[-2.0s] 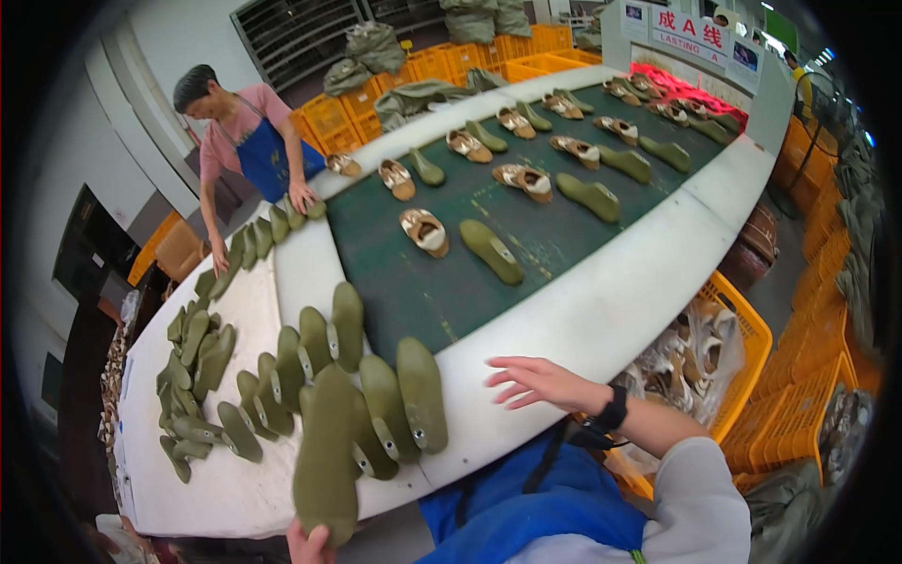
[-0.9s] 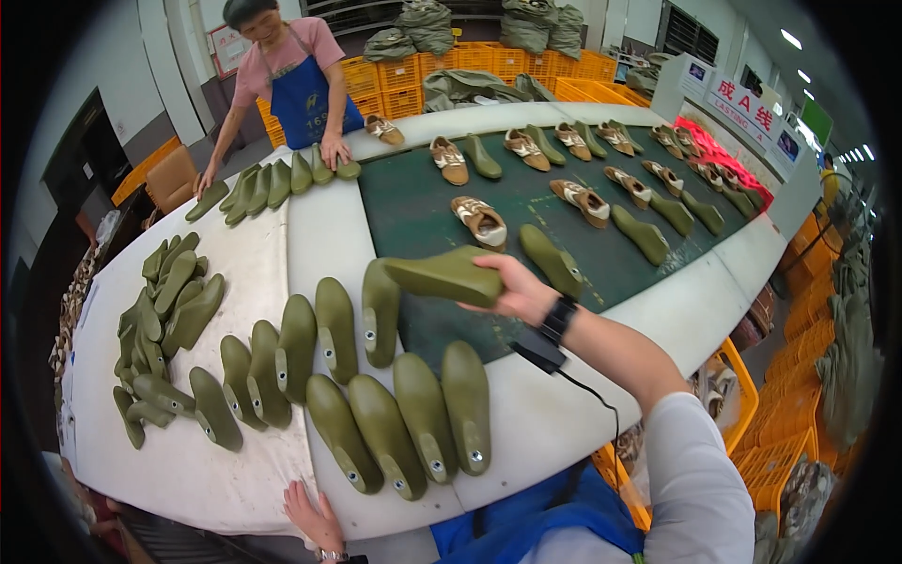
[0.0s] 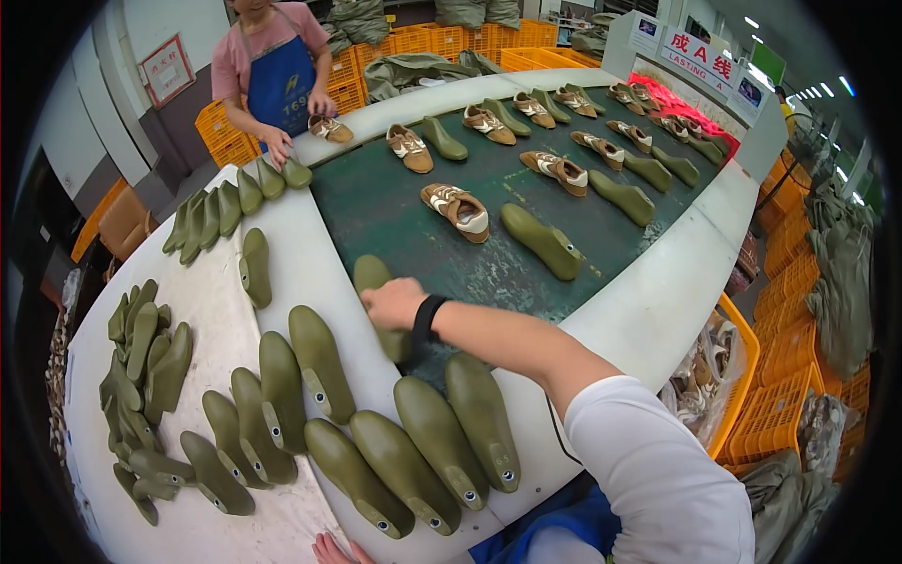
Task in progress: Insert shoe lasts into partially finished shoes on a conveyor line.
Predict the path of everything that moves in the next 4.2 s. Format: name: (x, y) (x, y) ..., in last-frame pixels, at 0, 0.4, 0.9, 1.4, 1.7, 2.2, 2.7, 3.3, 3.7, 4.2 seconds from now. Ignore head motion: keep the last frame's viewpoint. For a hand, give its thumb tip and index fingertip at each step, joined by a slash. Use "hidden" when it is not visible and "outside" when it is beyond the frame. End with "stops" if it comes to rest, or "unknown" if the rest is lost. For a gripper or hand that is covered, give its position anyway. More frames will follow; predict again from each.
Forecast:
green shoe last: (381, 303) (421, 294) (512, 292) stops
brown and white sneaker: hidden hidden hidden (684, 375) (698, 363) (651, 407) (594, 405) (591, 417) (597, 429) (549, 422)
left hand: (352, 544)/(327, 535) (351, 543)/(326, 535) (337, 536)/(318, 526) (349, 503)/(325, 487) (570, 470)/(548, 451) (657, 445)/(637, 407) (587, 456)/(555, 411) (593, 457)/(605, 435) (598, 467)/(610, 470) (545, 455)/(554, 440)
right hand: (377, 310)/(374, 304) (433, 312)/(413, 289) (582, 334)/(564, 301) (681, 388)/(686, 387) (708, 368)/(705, 359) (660, 428)/(694, 372) (636, 425)/(641, 380) (637, 432)/(657, 392) (637, 442)/(649, 398) (594, 502)/(586, 483)

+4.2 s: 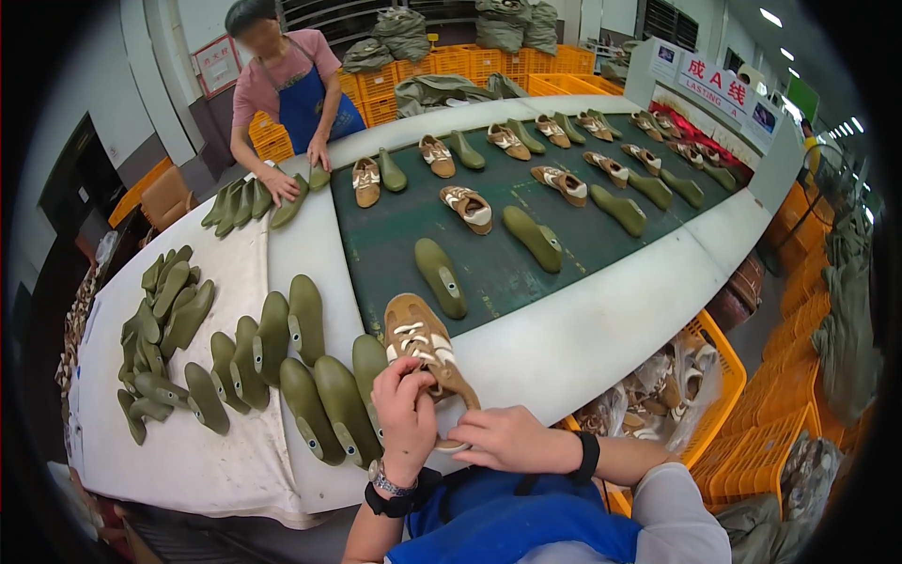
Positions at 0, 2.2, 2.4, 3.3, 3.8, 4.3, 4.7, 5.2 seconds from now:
brown and white sneaker: (426, 364) (416, 234) stops
brown and white sneaker: hidden hidden hidden hidden (517, 360) (480, 369) (473, 370) (524, 359)
left hand: (421, 393)/(426, 379) (454, 490)/(446, 451) (484, 490)/(484, 453) (500, 479)/(500, 451) (486, 409)/(469, 351) (453, 391)/(437, 349) (451, 375)/(447, 351) (499, 418)/(504, 384)
right hand: (462, 454)/(453, 431) (607, 361)/(600, 357) (678, 406)/(679, 403) (677, 393)/(686, 391) (550, 284)/(530, 288) (503, 363)/(503, 341) (496, 367)/(493, 343) (544, 379)/(541, 358)

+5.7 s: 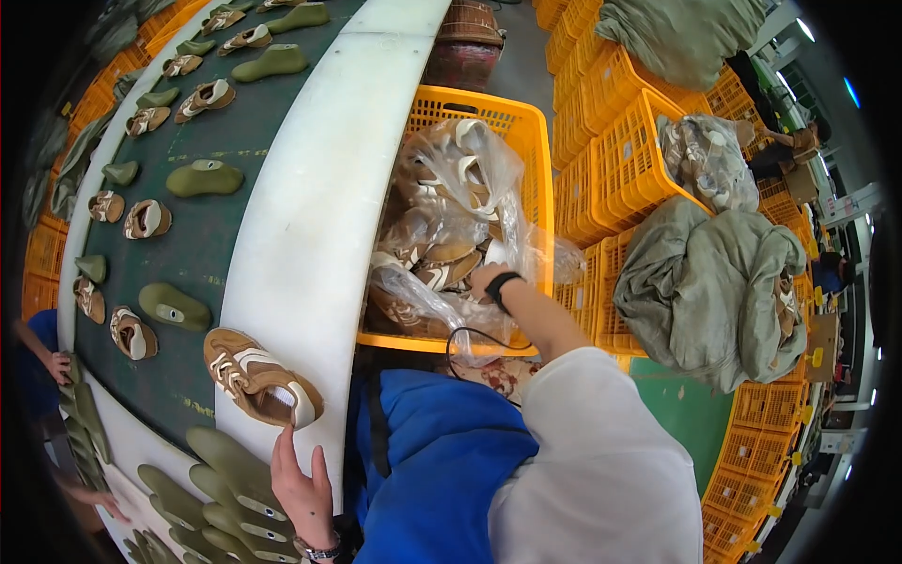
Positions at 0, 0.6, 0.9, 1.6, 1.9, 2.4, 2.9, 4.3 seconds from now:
brown and white sneaker: hidden (524, 150) (336, 225) (203, 416) (232, 301) (289, 286) stops
green shoe last: (235, 465) (235, 465) (235, 465) (235, 465) (235, 465) (235, 465) (197, 409) (162, 386)
left hand: (315, 454)/(288, 429) (316, 454)/(290, 432) (309, 458)/(277, 435) (273, 460)/(235, 447) (282, 493)/(242, 486) (276, 487)/(237, 493) (227, 425)/(203, 411) (330, 424)/(315, 416)
right hand: (478, 297)/(485, 290) (543, 173)/(542, 162) (379, 231)/(356, 219) (244, 413)/(209, 402) (279, 278)/(246, 273) (325, 225)/(310, 200) (354, 228)/(347, 212) (341, 238)/(336, 223)

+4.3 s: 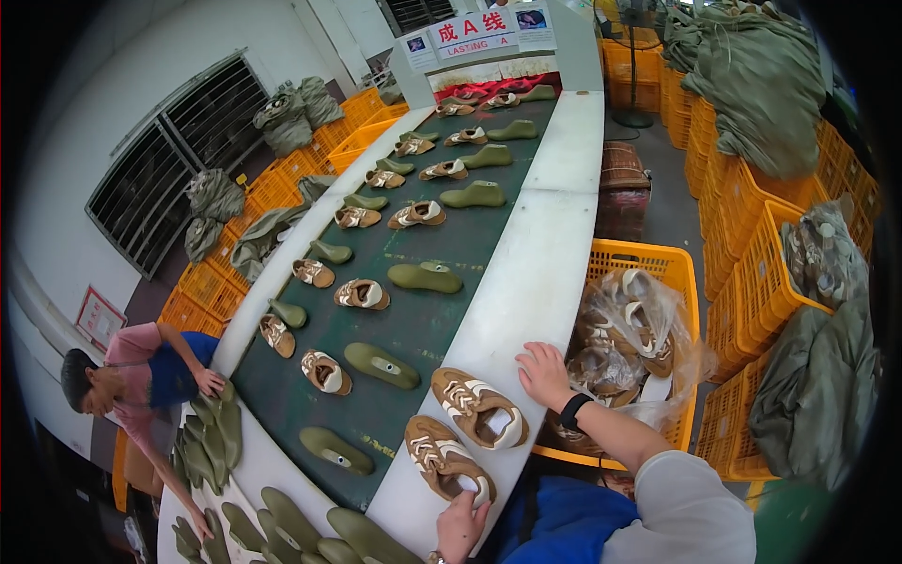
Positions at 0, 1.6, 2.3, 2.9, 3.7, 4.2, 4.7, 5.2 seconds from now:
brown and white sneaker: (448, 460) (295, 418) stops
green shoe last: (369, 537) (369, 537) (375, 527) (404, 479) stops
green shoe last: outside outside outside outside (305, 554) stops
left hand: (485, 507)/(474, 500) outside outside outside outside outside outside outside
right hand: (523, 372)/(521, 360) (508, 378)/(498, 366) (385, 563)/(368, 546) (415, 524)/(403, 516) (411, 533)/(399, 526) (416, 530)/(399, 525) (405, 529)/(391, 524) (413, 536)/(397, 530)

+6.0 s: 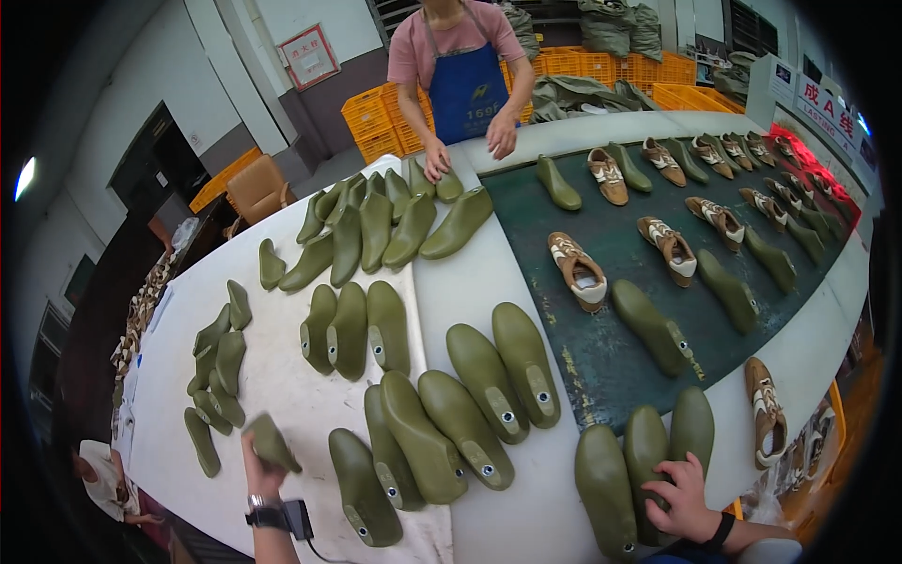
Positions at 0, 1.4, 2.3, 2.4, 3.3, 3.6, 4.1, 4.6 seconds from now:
brown and white sneaker: hidden hidden hidden (765, 501) (814, 461) (778, 460) (771, 474) (783, 481)
green shoe last: (691, 434) (710, 456) (706, 470) stops
green shoe last: (271, 443) (458, 548) hidden hidden hidden hidden hidden hidden
left hand: (250, 431)/(270, 430) (647, 510)/(647, 484) (664, 513)/(647, 488) unknown
right hand: (648, 507)/(648, 493) (713, 502)/(726, 466) (751, 506)/(765, 502) (748, 507)/(759, 511) (805, 489)/(794, 475) (756, 529)/(744, 517) (749, 509)/(761, 491) (778, 501)/(781, 496)

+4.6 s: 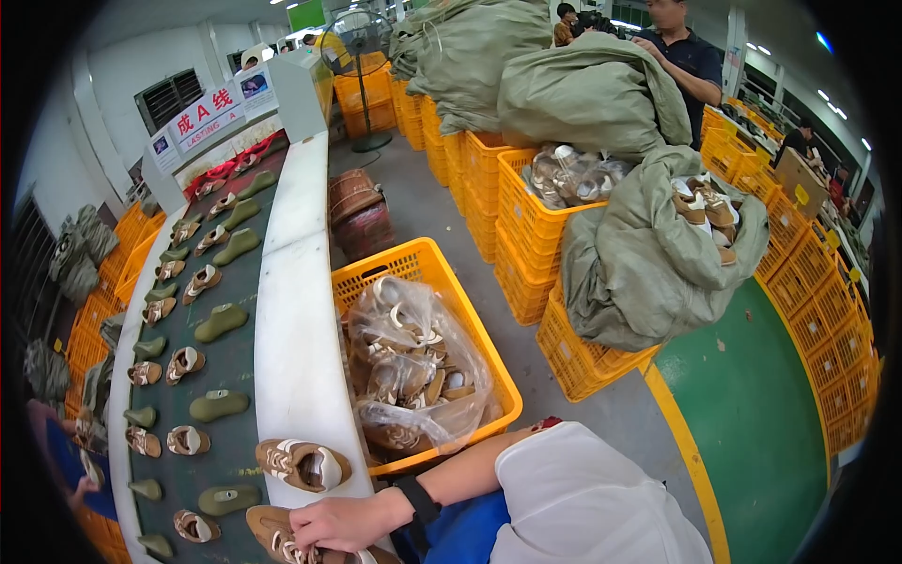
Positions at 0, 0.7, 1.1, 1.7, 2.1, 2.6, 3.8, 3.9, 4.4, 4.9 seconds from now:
brown and white sneaker: (299, 541) (311, 552) (297, 548) (290, 531) (288, 538) outside outside outside outside outside
green shoe last: (318, 550) (318, 550) (318, 550) (318, 550) (318, 550) (318, 550) (318, 550) (294, 553) (237, 555) (225, 563)
left hand: outside outside outside (313, 559)/(286, 549) outside unknown
right hand: (318, 549)/(312, 547) (322, 546)/(296, 545) (315, 563)/(293, 562) (314, 554)/(296, 551) (322, 554)/(299, 551) (344, 548)/(316, 562) outside outside (259, 553)/(250, 557) (306, 562)/outside

